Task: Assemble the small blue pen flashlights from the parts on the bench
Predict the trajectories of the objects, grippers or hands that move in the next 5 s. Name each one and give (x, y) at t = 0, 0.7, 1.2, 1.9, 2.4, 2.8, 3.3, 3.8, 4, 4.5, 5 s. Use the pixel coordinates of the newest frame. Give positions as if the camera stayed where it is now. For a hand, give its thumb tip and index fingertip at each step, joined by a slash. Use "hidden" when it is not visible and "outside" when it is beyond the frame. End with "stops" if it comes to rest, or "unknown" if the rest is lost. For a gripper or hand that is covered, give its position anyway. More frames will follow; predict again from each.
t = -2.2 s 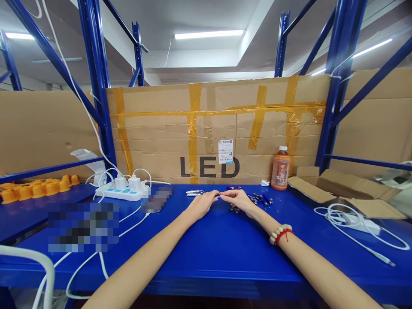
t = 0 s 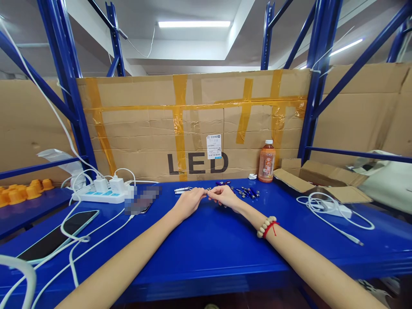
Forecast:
right hand: (205, 193)/(209, 199) (204, 190)/(209, 198) (206, 191)/(208, 196) (208, 189)/(207, 191) (209, 190)/(207, 190) (208, 199)/(207, 200) (207, 200)/(206, 200) (208, 201)/(207, 201) stops

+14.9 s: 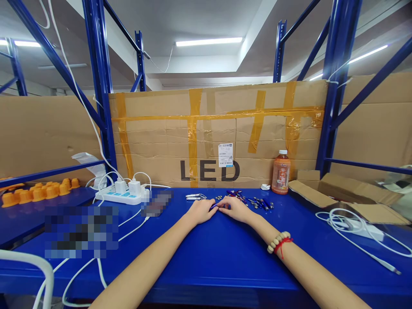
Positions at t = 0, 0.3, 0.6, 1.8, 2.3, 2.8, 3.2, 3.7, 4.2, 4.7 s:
right hand: (220, 208)/(216, 208) (220, 208)/(216, 208) (220, 209)/(216, 208) (220, 208)/(216, 207) (220, 207)/(218, 206) (220, 202)/(217, 199) (219, 201)/(216, 196) (219, 203)/(217, 200) (220, 206)/(220, 205) (219, 204)/(220, 204)

